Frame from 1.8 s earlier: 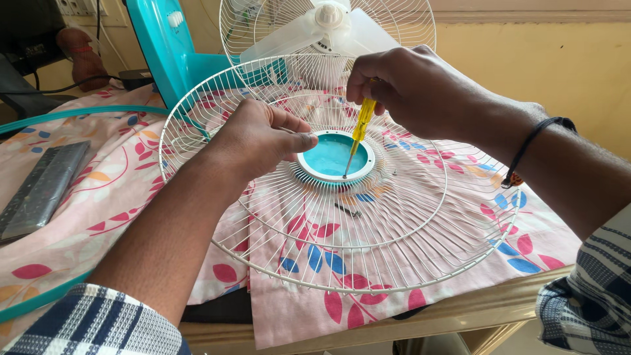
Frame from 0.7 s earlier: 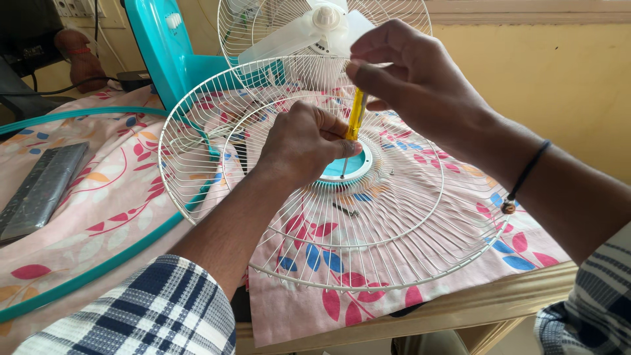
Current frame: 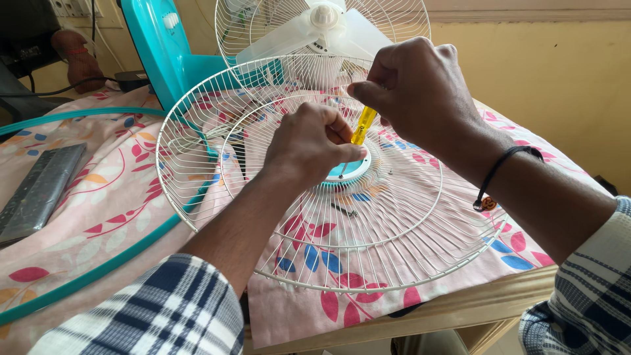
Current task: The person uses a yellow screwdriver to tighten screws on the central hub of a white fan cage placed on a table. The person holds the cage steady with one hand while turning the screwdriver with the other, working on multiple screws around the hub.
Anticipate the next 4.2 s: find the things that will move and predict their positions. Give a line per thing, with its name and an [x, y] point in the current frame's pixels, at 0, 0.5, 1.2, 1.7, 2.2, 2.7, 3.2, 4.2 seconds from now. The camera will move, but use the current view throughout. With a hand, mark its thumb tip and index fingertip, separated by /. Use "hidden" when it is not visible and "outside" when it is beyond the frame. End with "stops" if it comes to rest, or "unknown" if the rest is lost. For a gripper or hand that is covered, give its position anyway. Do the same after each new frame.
yellow screwdriver: [360, 132] [345, 130] [343, 124] [353, 126] [356, 128] [343, 129] [345, 124] [354, 131]
left hand: [362, 156]/[347, 144] [332, 145]/[327, 127] [348, 142]/[341, 132] [366, 145]/[341, 139] [339, 147]/[324, 140] [330, 136]/[335, 121] [352, 137]/[343, 129] [310, 122]/[299, 119]
right hand: [356, 89]/[377, 93] [343, 104]/[318, 84] [362, 65]/[362, 9] [344, 67]/[372, 108] [356, 78]/[348, 93] [348, 99]/[325, 94] [370, 53]/[357, 45] [355, 84]/[353, 92]

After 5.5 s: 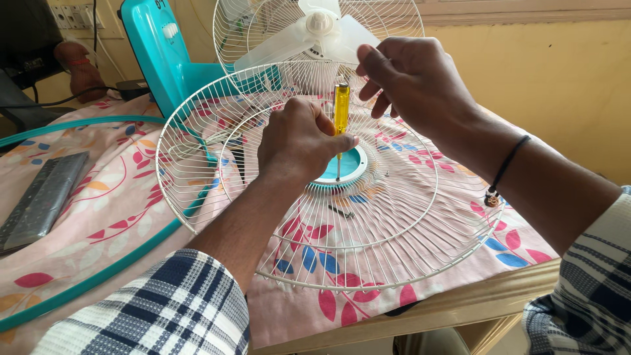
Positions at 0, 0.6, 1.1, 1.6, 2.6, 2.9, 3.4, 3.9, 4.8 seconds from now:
yellow screwdriver: [340, 126] [351, 132] [340, 129] [350, 128] [354, 125] [351, 133] [353, 129] [348, 131] [394, 99]
left hand: [356, 141]/[331, 137] [336, 167]/[312, 156] [334, 127]/[337, 116] [354, 129]/[343, 126] [371, 140]/[340, 138] [347, 154]/[329, 146] [328, 185]/[311, 145] [328, 200]/[312, 153] [332, 204]/[301, 167]
right hand: [362, 52]/[361, 80] [347, 83]/[348, 89] [349, 95]/[320, 56] [376, 86]/[367, 58] [334, 73]/[369, 106] [342, 84]/[366, 104] [375, 93]/[351, 78] [350, 103]/[340, 80] [418, 77]/[424, 96]

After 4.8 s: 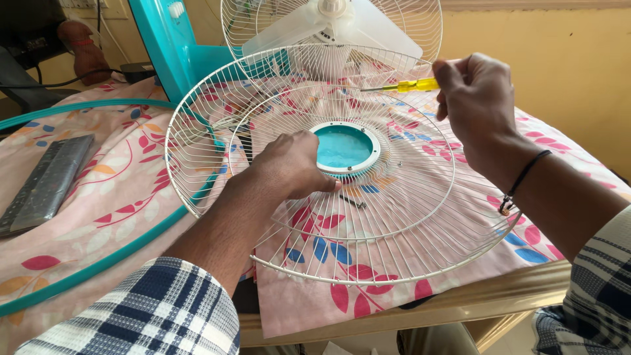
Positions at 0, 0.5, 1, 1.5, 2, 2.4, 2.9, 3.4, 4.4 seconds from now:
yellow screwdriver: [409, 86] [397, 127] [398, 140] hidden hidden hidden [408, 137] stops
small metal screw: [350, 168] [350, 168] [350, 168] [347, 165] [348, 168] [353, 153] [359, 134] [365, 113] hidden
left hand: [341, 194]/[309, 156] [346, 192]/[309, 151] [343, 190]/[313, 144] [340, 192]/[312, 150] [340, 192]/[314, 151] [341, 192]/[314, 151] [341, 191]/[315, 153] [343, 190]/[314, 151] [367, 179]/[321, 123]
right hand: [437, 62]/[441, 83] [403, 135]/[424, 134] [394, 125]/[407, 110] [354, 169]/[351, 160] [356, 168]/[356, 163] [353, 159]/[354, 161] [349, 157]/[355, 158] [386, 98]/[384, 99] [469, 112]/[469, 109]

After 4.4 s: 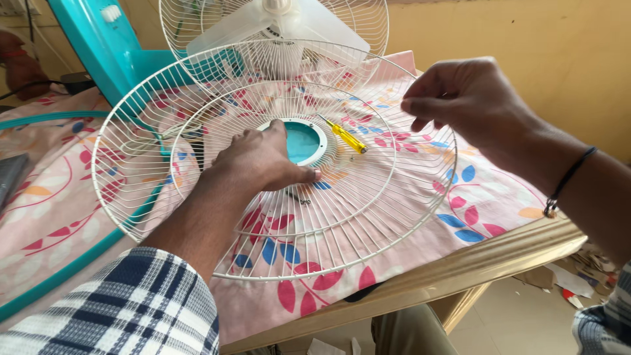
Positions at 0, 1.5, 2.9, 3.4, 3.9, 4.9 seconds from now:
yellow screwdriver: [342, 133] [342, 133] [342, 133] [327, 150] [319, 104] [330, 88]
white wire fan cage with teal hub: [291, 144] [270, 142] [264, 145] [276, 154] [273, 147] [287, 152]
left hand: [320, 180]/[271, 127] [293, 178]/[254, 135] [286, 184]/[237, 132] [299, 196]/[241, 129] [296, 175]/[240, 131] [314, 181]/[263, 127]
right hand: [406, 107]/[408, 104] [410, 146]/[410, 139] [380, 77]/[371, 75] [326, 148]/[335, 134] [343, 102]/[340, 100] [353, 65]/[368, 44]

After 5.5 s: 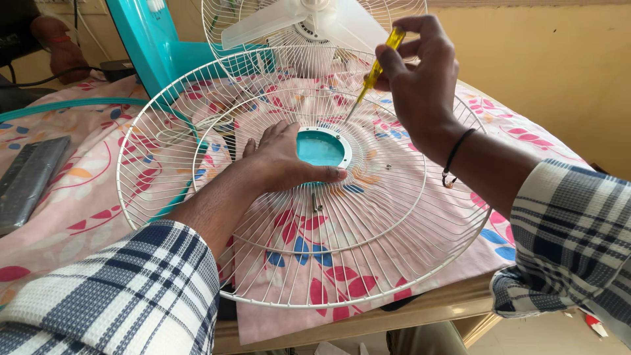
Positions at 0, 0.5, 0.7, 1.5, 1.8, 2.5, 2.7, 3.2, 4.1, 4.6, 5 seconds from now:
yellow screwdriver: [375, 73] [378, 83] [375, 84] [364, 92] [364, 93] [364, 94] [363, 93] [355, 96] [353, 95] [356, 96] [360, 94]
left hand: [343, 181]/[292, 124] [344, 180]/[294, 124] [345, 179]/[296, 123] [346, 177]/[300, 128] stops
right hand: [382, 48]/[397, 27] [386, 61]/[403, 40] [384, 63]/[403, 38] [367, 71]/[390, 53] [366, 73]/[389, 55] [367, 72]/[391, 54] [365, 77]/[384, 51] [356, 78]/[364, 62] [349, 80]/[360, 62] [362, 81]/[359, 63] [351, 89]/[368, 55]

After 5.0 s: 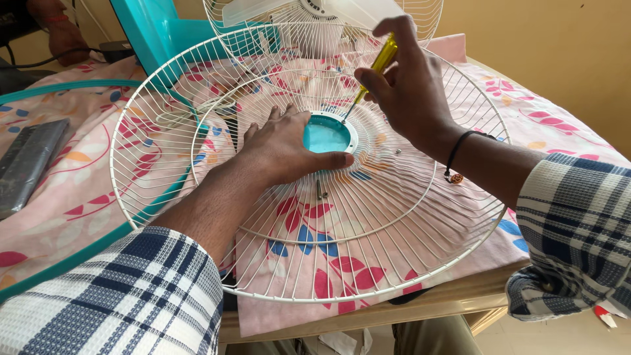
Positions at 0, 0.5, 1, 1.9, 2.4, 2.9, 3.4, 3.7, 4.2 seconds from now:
yellow screwdriver: [370, 77] [357, 77] [367, 78] [361, 74] [361, 74] [366, 75] [362, 73] stops
right hand: [359, 71]/[379, 33] [348, 73]/[352, 39] [354, 74]/[374, 34] [361, 72]/[363, 24] [345, 61]/[365, 28] [365, 65]/[372, 26] [353, 72]/[375, 34] [357, 66]/[370, 30] [350, 67]/[364, 30]

